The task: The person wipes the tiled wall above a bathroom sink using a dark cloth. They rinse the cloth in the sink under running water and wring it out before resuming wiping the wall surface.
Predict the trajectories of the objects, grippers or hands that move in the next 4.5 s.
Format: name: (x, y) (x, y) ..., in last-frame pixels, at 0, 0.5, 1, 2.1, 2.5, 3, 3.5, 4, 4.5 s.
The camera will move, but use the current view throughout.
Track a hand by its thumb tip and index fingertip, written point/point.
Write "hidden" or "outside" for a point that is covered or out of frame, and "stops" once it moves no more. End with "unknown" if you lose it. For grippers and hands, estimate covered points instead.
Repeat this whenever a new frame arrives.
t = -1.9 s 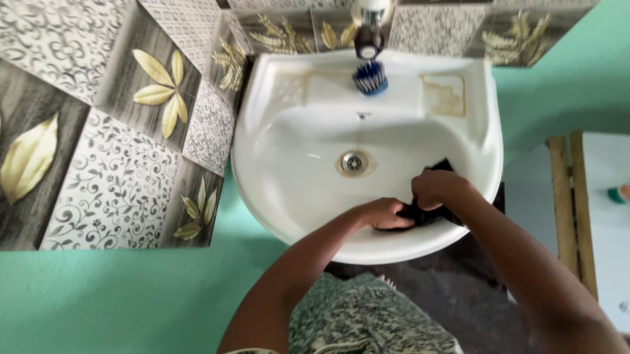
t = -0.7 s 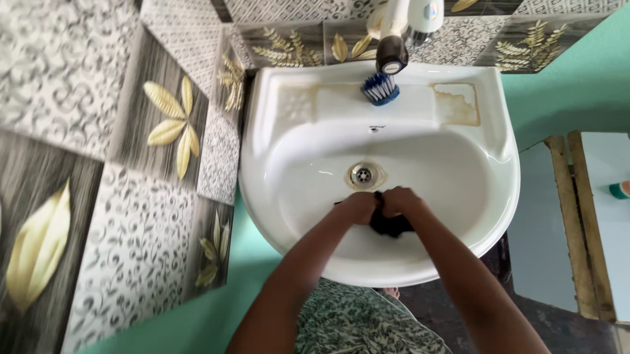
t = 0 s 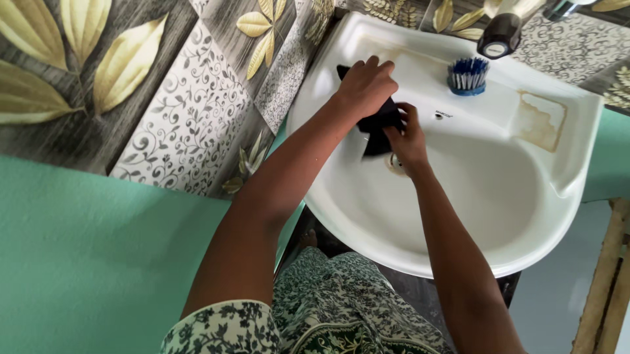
black cloth: (378, 119) (365, 179) (488, 237) (409, 180) (406, 182) (404, 180) (416, 162) (410, 157) (405, 158)
left hand: (373, 99)/(375, 100) (346, 195)/(343, 191) (479, 244)/(470, 241) (410, 165)/(391, 144) (396, 157)/(392, 154) (405, 166)/(405, 151) (425, 185)/(420, 143) (394, 157)/(390, 143) (400, 155)/(393, 139)
right hand: (384, 131)/(388, 111) (364, 197)/(354, 171) (494, 225)/(491, 225) (471, 117)/(486, 82) (419, 157)/(409, 152) (420, 160)/(414, 156) (445, 147)/(436, 156) (444, 151)/(449, 142) (435, 143)/(426, 139)

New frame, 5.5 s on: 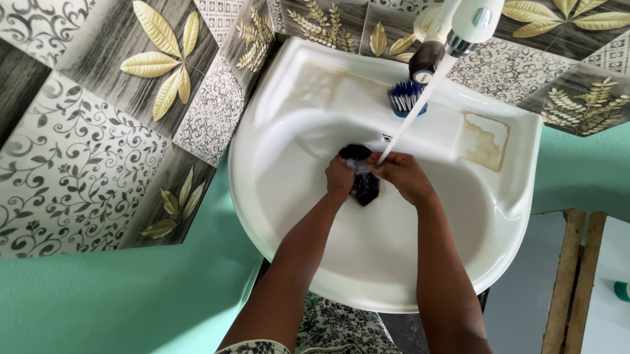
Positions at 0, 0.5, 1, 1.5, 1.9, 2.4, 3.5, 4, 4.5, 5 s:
black cloth: (361, 176) (366, 171) (369, 169) (376, 186) (378, 186) (365, 181) (358, 183) (395, 168) (377, 182) (367, 172)
left hand: (348, 166)/(347, 160) (360, 161)/(352, 144) (353, 155)/(362, 167) (371, 161)/(380, 167) (373, 160)/(381, 166) (359, 149)/(367, 158) (386, 157)/(377, 159) (376, 199)/(368, 168) (371, 152)/(366, 146) (359, 149)/(354, 151)
right hand: (380, 169)/(372, 160) (388, 159)/(385, 166) (376, 163)/(383, 163) (383, 164)/(388, 164) (384, 172)/(393, 166) (379, 167)/(387, 163) (375, 174)/(381, 158) (419, 151)/(412, 145) (398, 169)/(402, 180) (384, 164)/(368, 160)

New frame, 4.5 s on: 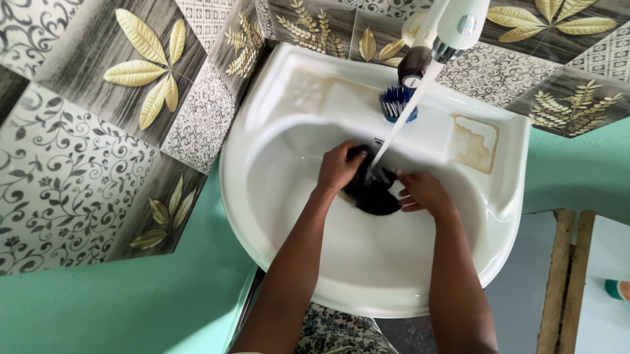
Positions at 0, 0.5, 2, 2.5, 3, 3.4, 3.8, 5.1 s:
black cloth: (372, 184) (362, 173) (368, 175) (382, 179) (367, 179) (357, 184) (362, 185) (377, 191)
left hand: (366, 154)/(361, 148) (354, 151)/(349, 153) (357, 142)/(361, 144) (373, 154)/(367, 156) (358, 155)/(358, 158) (355, 164)/(364, 169) (361, 157)/(363, 169) (373, 175)/(369, 175)
right hand: (393, 171)/(397, 181) (379, 165)/(363, 162) (381, 167)/(380, 165) (402, 167)/(386, 164) (385, 161)/(363, 165) (365, 171)/(364, 176) (375, 190)/(377, 166) (424, 98)/(433, 62)

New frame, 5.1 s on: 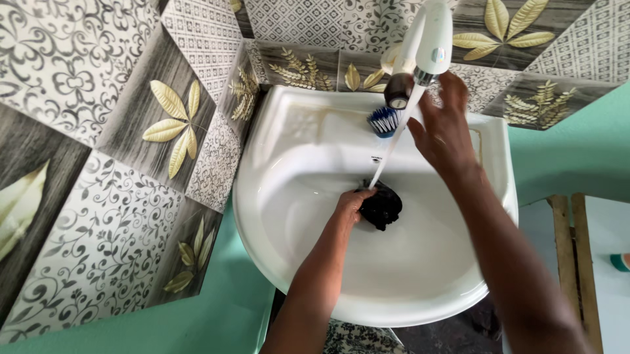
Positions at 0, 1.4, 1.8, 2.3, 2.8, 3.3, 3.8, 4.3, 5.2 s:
black cloth: (381, 206) (378, 193) (368, 207) (372, 209) (386, 198) (378, 201) (397, 191) (389, 204) (431, 210)
left hand: (375, 191)/(371, 192) (376, 172)/(370, 166) (361, 184)/(368, 188) (369, 186)/(373, 183) (389, 200)/(386, 181) (394, 164)/(387, 186) (420, 177)/(401, 189) (428, 181)/(398, 200) (407, 195)/(413, 199)
right hand: (414, 114)/(416, 82) (403, 192)/(383, 196) (376, 194)/(375, 187) (378, 195)/(375, 186) (402, 190)/(397, 184) (380, 210)/(379, 214) (377, 228)/(382, 224) (371, 224)/(372, 221) (449, 220)/(453, 215)

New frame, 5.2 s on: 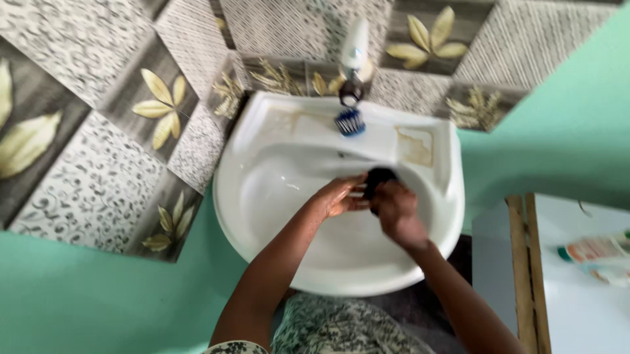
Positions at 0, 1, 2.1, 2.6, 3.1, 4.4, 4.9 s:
black cloth: (380, 185) (374, 169) (423, 167) (453, 159) (472, 158) outside outside
left hand: (363, 175)/(371, 181) (351, 139)/(345, 131) (328, 119)/(323, 130) (360, 116)/(350, 111) (468, 124)/(460, 95) outside outside
right hand: (395, 193)/(398, 189) (426, 166)/(431, 153) (532, 162)/(540, 155) (576, 145)/(614, 109) (506, 133)/(507, 97) outside outside

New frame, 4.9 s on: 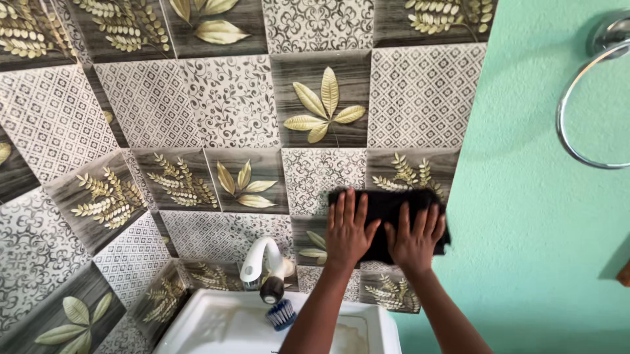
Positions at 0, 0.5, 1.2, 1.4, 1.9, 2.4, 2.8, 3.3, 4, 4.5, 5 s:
black cloth: (387, 224) (399, 132) (395, 225) (404, 161) (406, 75) (390, 179) (398, 196) outside outside outside (409, 23)
left hand: (378, 221)/(363, 193) (387, 124)/(370, 83) (383, 220)/(380, 191) (396, 160)/(386, 129) (399, 50)/(379, 7) (383, 163)/(368, 133) (393, 180)/(384, 148) outside outside outside (401, 4)/outside
right hand: (388, 224)/(406, 204) (411, 96)/(425, 75) (393, 204)/(416, 176) (401, 130)/(431, 96) (411, 34)/outside (394, 152)/(429, 124) (402, 169)/(434, 140) outside outside unknown

